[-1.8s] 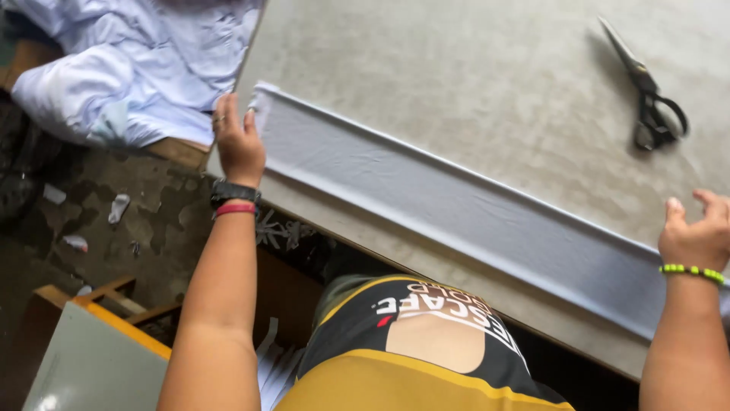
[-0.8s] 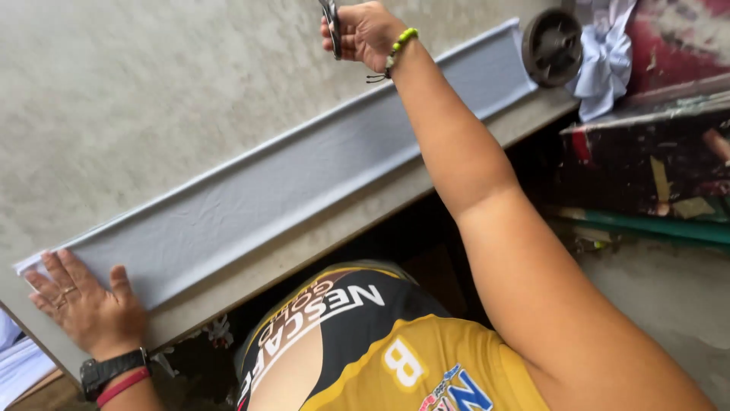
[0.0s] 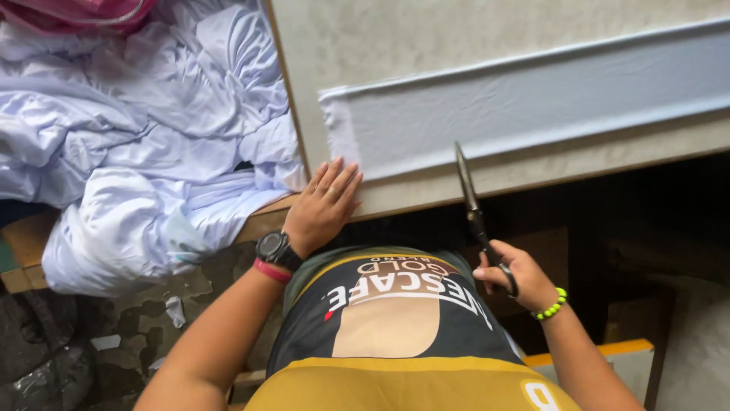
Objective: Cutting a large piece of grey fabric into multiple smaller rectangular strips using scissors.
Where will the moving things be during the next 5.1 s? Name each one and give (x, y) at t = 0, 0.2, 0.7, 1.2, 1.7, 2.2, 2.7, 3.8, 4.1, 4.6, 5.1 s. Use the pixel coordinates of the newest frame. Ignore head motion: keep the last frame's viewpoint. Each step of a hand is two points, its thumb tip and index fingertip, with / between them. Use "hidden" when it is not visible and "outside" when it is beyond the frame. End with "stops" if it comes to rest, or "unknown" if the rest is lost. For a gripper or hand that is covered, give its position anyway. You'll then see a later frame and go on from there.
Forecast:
black-handled tailor scissors: (476, 217) (448, 250) (389, 224) (407, 238) (393, 240) (390, 231) (379, 213) (376, 194) (374, 189) (373, 169) (370, 163)
long folded grey fabric: (536, 103) (536, 103) (536, 103) (536, 103) (536, 103) (509, 118) (510, 121) (507, 116) stops
left hand: (360, 198)/(364, 175) (357, 196)/(360, 182) (365, 184)/(362, 177) (358, 198)/(353, 192) (352, 159)/(359, 178) (369, 176)/(366, 181) (369, 177)/(364, 180) (366, 180)/(363, 185) stops
right hand: (476, 274)/(483, 271) (448, 304)/(453, 296) (384, 274)/(389, 263) (405, 290)/(409, 280) (401, 295)/(403, 284) (388, 283)/(393, 271) (373, 264)/(379, 255) (373, 248)/(379, 248) (372, 241)/(379, 246) (368, 224)/(376, 228) (366, 215)/(374, 220)

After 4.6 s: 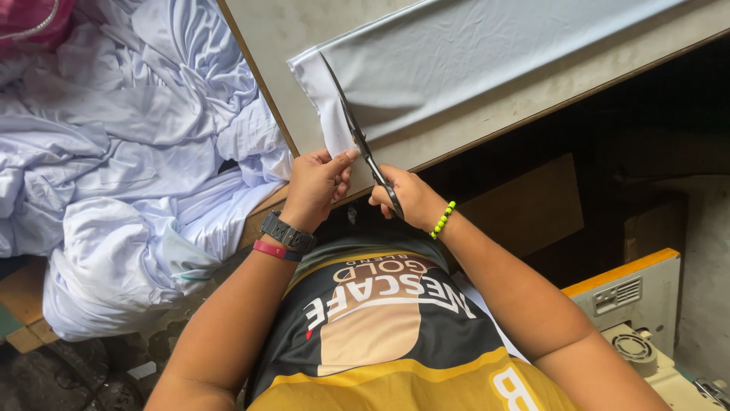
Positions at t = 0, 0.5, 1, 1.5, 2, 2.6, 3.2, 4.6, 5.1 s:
black-handled tailor scissors: (360, 139) (357, 133) (352, 126) (462, 112) (477, 182) (449, 203) (415, 184) stops
long folded grey fabric: (490, 41) (492, 33) (524, 73) stops
left hand: (355, 151)/(353, 162) (356, 152)/(353, 164) (355, 152)/(352, 167) (308, 301)/(301, 306) (339, 117)/(377, 120) (349, 116)/(383, 126) (350, 112)/(380, 123) (371, 147)/(374, 143) (373, 148)/(374, 145)
right hand: (370, 199)/(379, 202) (365, 191)/(375, 194) (358, 181)/(369, 187) (457, 173)/(478, 175) (487, 231)/(500, 233) (449, 250)/(463, 256) (422, 233)/(425, 238) stops

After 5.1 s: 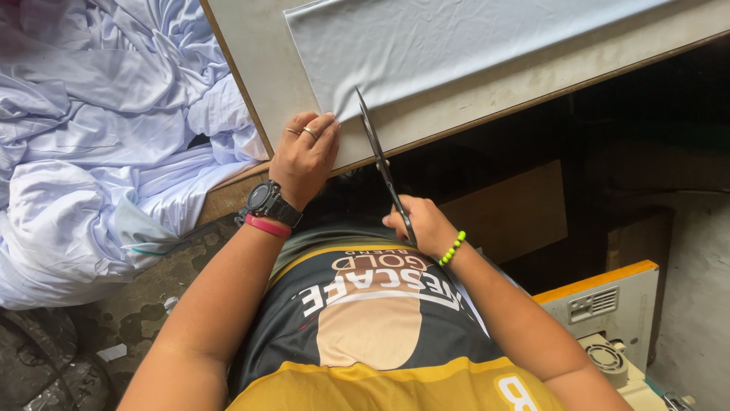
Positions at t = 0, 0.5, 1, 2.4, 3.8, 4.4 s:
black-handled tailor scissors: (383, 166) (376, 150) (371, 139) (373, 145) (361, 102) (354, 90)
right hand: (386, 218)/(396, 227) (378, 205)/(387, 214) (377, 197)/(384, 207) (380, 202)/(385, 214) (364, 161)/(374, 175) (360, 151)/(368, 165)

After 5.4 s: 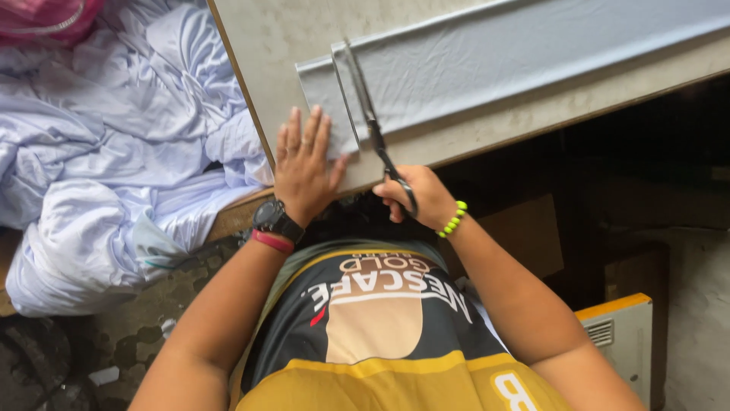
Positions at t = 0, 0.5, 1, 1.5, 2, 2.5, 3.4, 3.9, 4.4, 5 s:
black-handled tailor scissors: (374, 129) (442, 201) (440, 201) (437, 200) (421, 190) (407, 184) (405, 180) (402, 169) (399, 154) (396, 139)
left hand: (344, 153)/(331, 123) (376, 173)/(365, 136) (355, 107)/(370, 120) (357, 101)/(380, 118) (358, 100)/(378, 119) (372, 112)/(377, 120) (371, 141)/(374, 135) stops
right hand: (380, 189)/(389, 202) (448, 249)/(458, 260) (444, 246)/(457, 256) (442, 245)/(455, 256) (425, 238)/(435, 246) (408, 233)/(413, 243) (406, 230)/(413, 241) (404, 220)/(410, 231) (401, 206)/(407, 218) (397, 191)/(404, 204)

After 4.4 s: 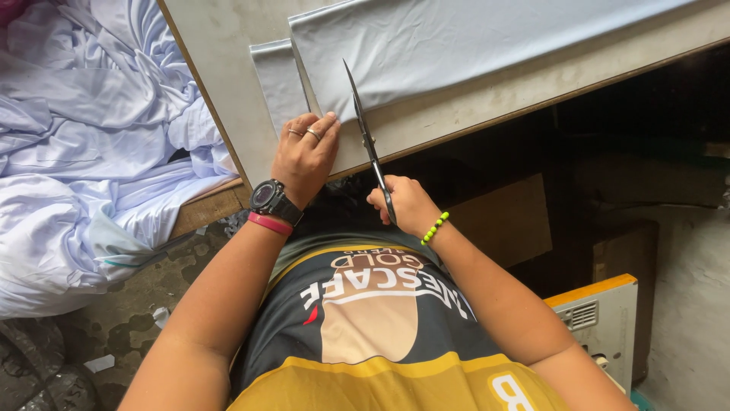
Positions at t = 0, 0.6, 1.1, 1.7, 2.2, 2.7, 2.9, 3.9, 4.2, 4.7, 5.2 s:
black-handled tailor scissors: (368, 143) (364, 126) (361, 113) (357, 101) (353, 89) (351, 97) (395, 131) (429, 181) (430, 181) (430, 179) (414, 165)
left hand: (335, 130)/(338, 124) (334, 130)/(337, 124) (334, 130)/(337, 123) (333, 130)/(336, 123) (332, 131)/(335, 124) (340, 120)/(330, 88) (333, 121)/(321, 76) (347, 72)/(368, 94) (353, 72)/(374, 95) stops
right hand: (372, 198)/(379, 211) (367, 183)/(375, 196) (359, 171)/(369, 184) (358, 158)/(367, 172) (353, 148)/(363, 162) (356, 152)/(363, 167) (396, 185)/(405, 198) (433, 228)/(453, 229) (432, 227)/(457, 229) (430, 225)/(445, 228) (416, 216)/(430, 218)

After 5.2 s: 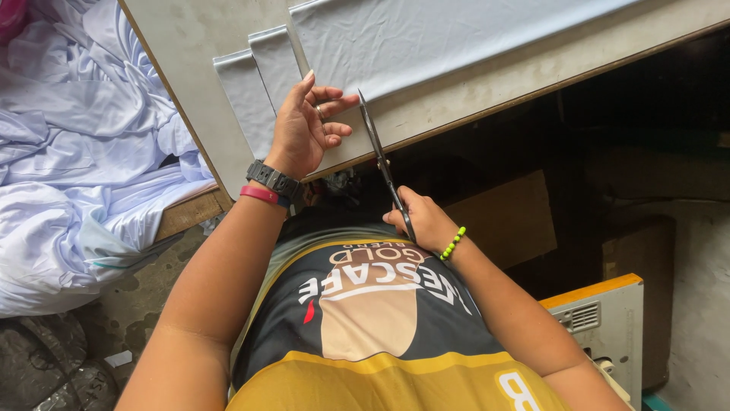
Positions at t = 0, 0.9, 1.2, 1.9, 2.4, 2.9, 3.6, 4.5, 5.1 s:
black-handled tailor scissors: (383, 164) (379, 159) (379, 159) (376, 152) (374, 149) (372, 138) (364, 117) (357, 101) (352, 85)
left hand: (311, 75)/(335, 95) (334, 116)/(338, 112) stops
right hand: (387, 216)/(401, 218) (380, 212)/(391, 213) (381, 212)/(393, 216) (378, 204)/(390, 207) (375, 201)/(388, 204) (372, 192)/(385, 195) (364, 173)/(376, 178) (357, 156)/(369, 163) (354, 142)/(366, 150)

